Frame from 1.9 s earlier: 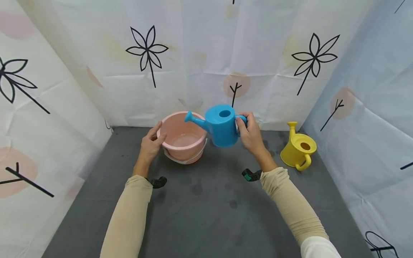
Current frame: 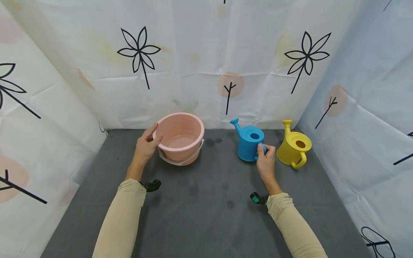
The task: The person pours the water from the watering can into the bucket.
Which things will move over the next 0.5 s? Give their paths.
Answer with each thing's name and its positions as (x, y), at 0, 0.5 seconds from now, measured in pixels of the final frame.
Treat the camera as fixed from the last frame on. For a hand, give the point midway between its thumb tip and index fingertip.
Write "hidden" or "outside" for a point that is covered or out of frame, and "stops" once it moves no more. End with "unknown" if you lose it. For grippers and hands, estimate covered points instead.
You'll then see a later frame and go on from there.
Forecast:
right hand: (262, 146) (255, 152)

